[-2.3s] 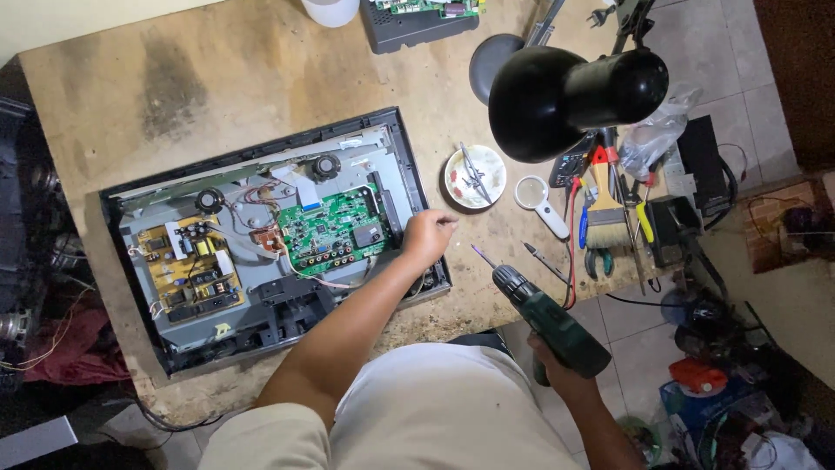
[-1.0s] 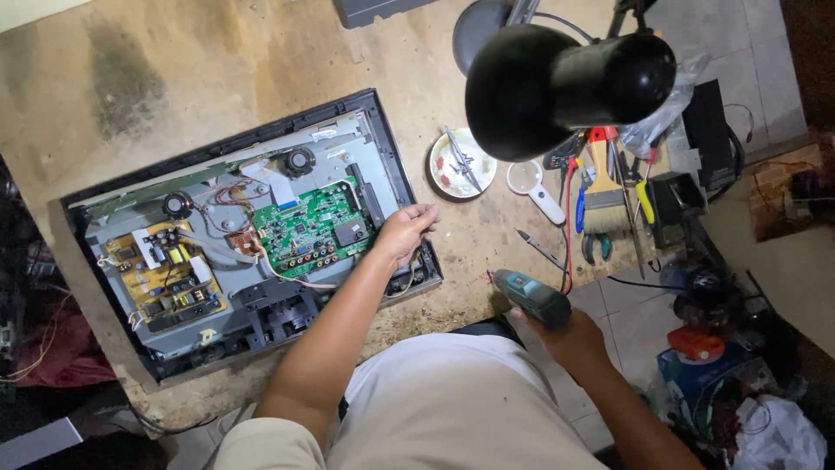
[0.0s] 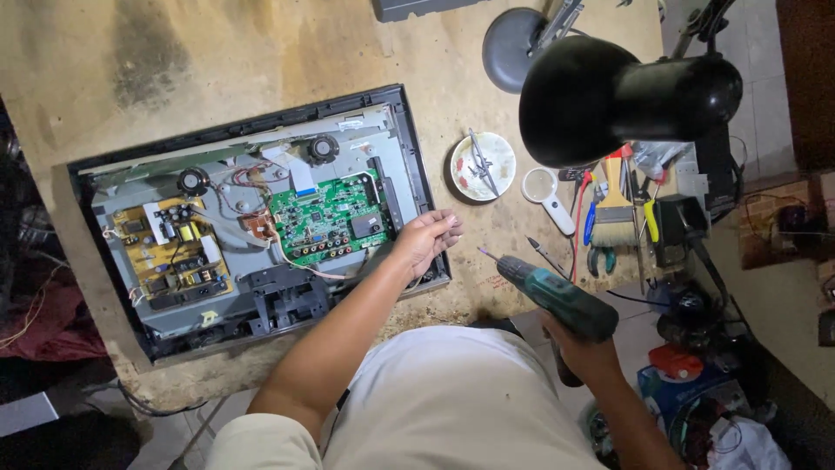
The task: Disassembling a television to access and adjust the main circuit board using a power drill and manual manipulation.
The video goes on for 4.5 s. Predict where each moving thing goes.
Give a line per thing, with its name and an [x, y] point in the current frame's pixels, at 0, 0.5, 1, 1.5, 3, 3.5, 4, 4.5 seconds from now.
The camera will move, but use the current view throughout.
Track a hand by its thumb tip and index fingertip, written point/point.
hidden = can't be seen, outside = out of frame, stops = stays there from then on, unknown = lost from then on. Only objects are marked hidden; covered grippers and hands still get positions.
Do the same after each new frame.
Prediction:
teal and black cordless drill: [558, 299] [536, 304] [515, 307] [453, 254] [327, 198] [325, 198] [312, 201] [312, 196]
left hand: [453, 216]/[452, 213] [442, 220]/[440, 218] [425, 226]/[423, 224] [367, 242]/[351, 233] [319, 260]/[275, 241] stops
right hand: [540, 312]/[539, 315] [514, 322]/[516, 324] [490, 322]/[500, 319] [430, 283]/[454, 266] [308, 229]/[347, 219] [305, 230]/[346, 219] [301, 236]/[347, 228] [300, 235]/[349, 224]

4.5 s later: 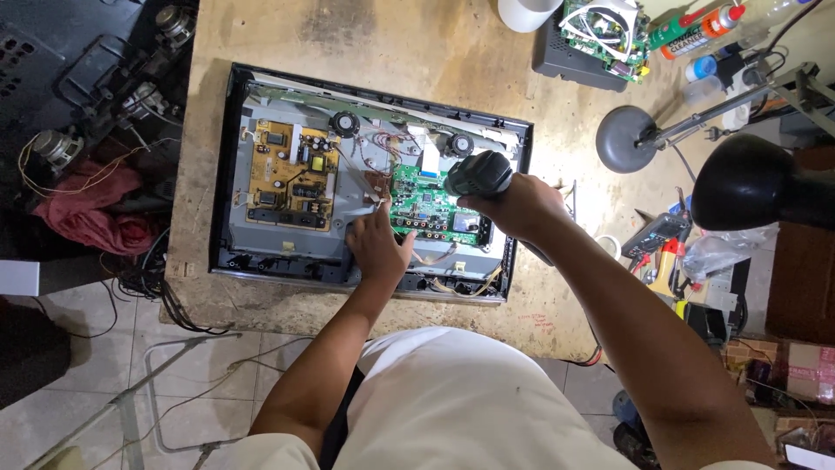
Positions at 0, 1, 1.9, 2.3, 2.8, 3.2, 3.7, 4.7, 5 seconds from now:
teal and black cordless drill: [480, 174] [546, 253] [613, 279] [621, 286] [629, 299] [648, 322] [620, 332] [529, 303] [523, 294]
left hand: [413, 234]/[388, 205] [416, 242]/[395, 210] [554, 206]/[562, 189] [566, 204]/[566, 191] [562, 222]/[560, 217] [556, 224]/[555, 222] [530, 235]/[531, 240] [482, 262]/[481, 256] [477, 258]/[475, 254]
right hand: [459, 200]/[491, 210] [522, 272]/[546, 267] [600, 276]/[603, 293] [603, 280]/[614, 292] [610, 299]/[620, 304] [629, 315]/[623, 316] [602, 338]/[596, 339] [514, 319]/[527, 325] [513, 313]/[523, 314]

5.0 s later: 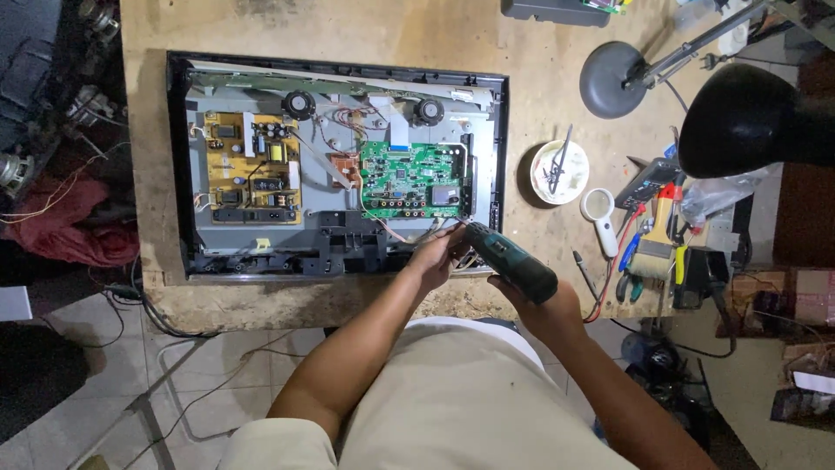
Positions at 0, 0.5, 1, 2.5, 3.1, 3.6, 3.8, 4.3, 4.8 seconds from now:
teal and black cordless drill: [513, 262] [506, 249] [493, 222] [511, 230] [511, 223] [516, 218] [506, 226] [545, 283] [542, 290]
left hand: [466, 228]/[464, 224] [466, 223]/[467, 222] [455, 238]/[454, 236] [458, 224]/[458, 221] [459, 223]/[460, 216] [449, 238]/[458, 215] [450, 238]/[457, 214] [444, 257]/[444, 237] [424, 243]/[418, 235]
right hand: [503, 284]/[514, 283] [497, 268]/[514, 271] [469, 240]/[502, 234] [488, 250]/[517, 238] [483, 236]/[511, 227] [487, 236]/[518, 227] [475, 238]/[509, 232] [529, 303]/[552, 303] [536, 313]/[554, 281]

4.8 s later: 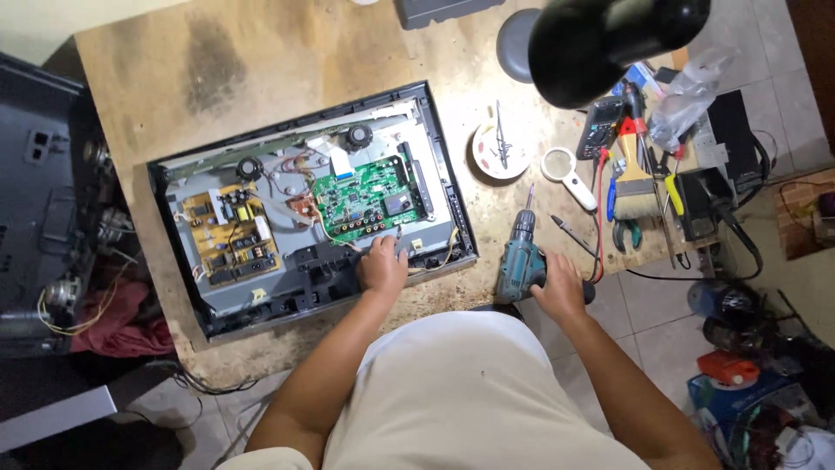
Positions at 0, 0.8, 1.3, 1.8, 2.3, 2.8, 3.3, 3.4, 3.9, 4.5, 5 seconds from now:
teal and black cordless drill: [523, 264] [513, 250] stops
left hand: [404, 253]/[397, 247] [400, 279]/[397, 277] [360, 327]/[359, 323] [341, 325]/[339, 321] [299, 343]/[295, 341] [273, 351]/[262, 354] stops
right hand: [534, 289]/[542, 251] [437, 248]/[430, 241] [447, 245]/[457, 252] [439, 247]/[445, 236] [406, 235]/[402, 227] [403, 222]/[404, 222] stops

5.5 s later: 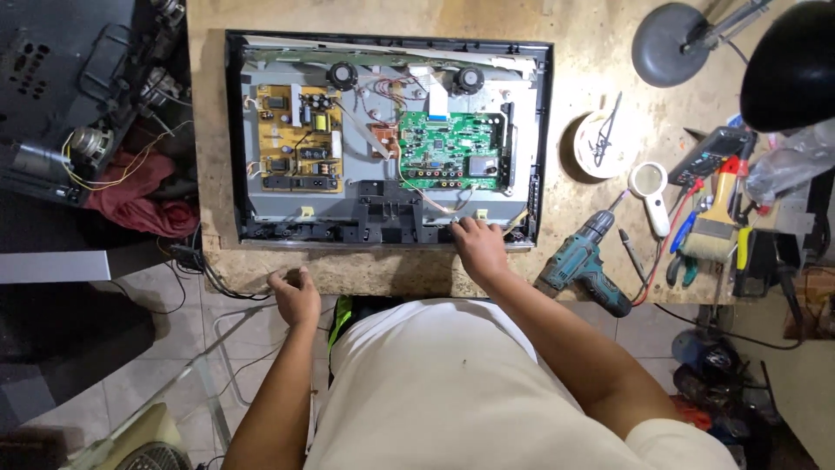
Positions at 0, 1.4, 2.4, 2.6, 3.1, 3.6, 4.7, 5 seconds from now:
left hand: [302, 271]/[283, 274] [302, 271]/[285, 274] [301, 272]/[286, 274] [303, 272]/[287, 274] [300, 273]/[285, 275] [299, 273]/[285, 275] [284, 285]/[271, 292] [292, 290]/[287, 296]
right hand: [457, 239]/[456, 232] [497, 189]/[498, 192] [495, 186]/[493, 187] [492, 186]/[491, 186] [496, 188]/[496, 189] [500, 192]/[500, 194] [493, 196]/[489, 193] [488, 193]/[485, 192]

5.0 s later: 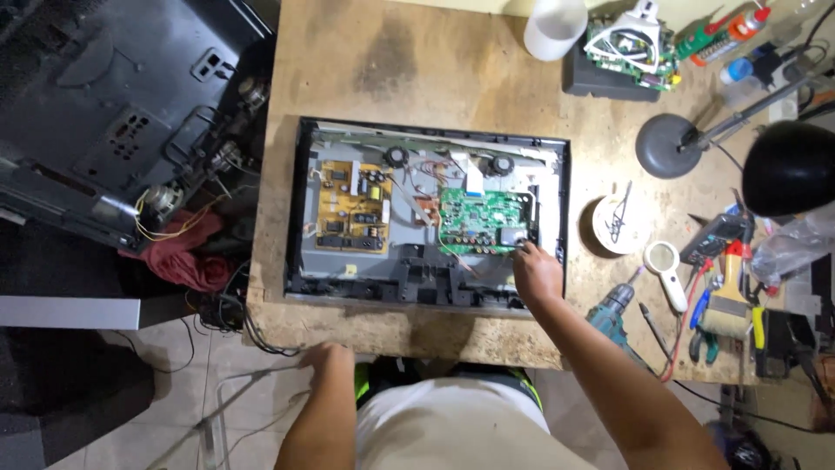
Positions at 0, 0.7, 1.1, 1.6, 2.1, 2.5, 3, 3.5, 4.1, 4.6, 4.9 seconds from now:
left hand: [326, 346]/[318, 352] [339, 356]/[316, 375] [310, 360]/[319, 370] [300, 364]/[319, 366] [307, 356]/[325, 363] [308, 350]/[320, 362] [329, 344]/[319, 366] [308, 348]/[316, 362] [329, 345]/[319, 364] [342, 366]/[340, 379] [328, 359]/[331, 374]
right hand: [518, 261]/[515, 260] [506, 259]/[511, 255] [462, 235]/[470, 232] [415, 200]/[426, 199] [445, 206]/[442, 198] [443, 208]/[438, 201] [443, 210]/[439, 201] [449, 213]/[449, 205] [451, 210]/[452, 209] [443, 151]/[424, 138] [438, 160]/[419, 153]

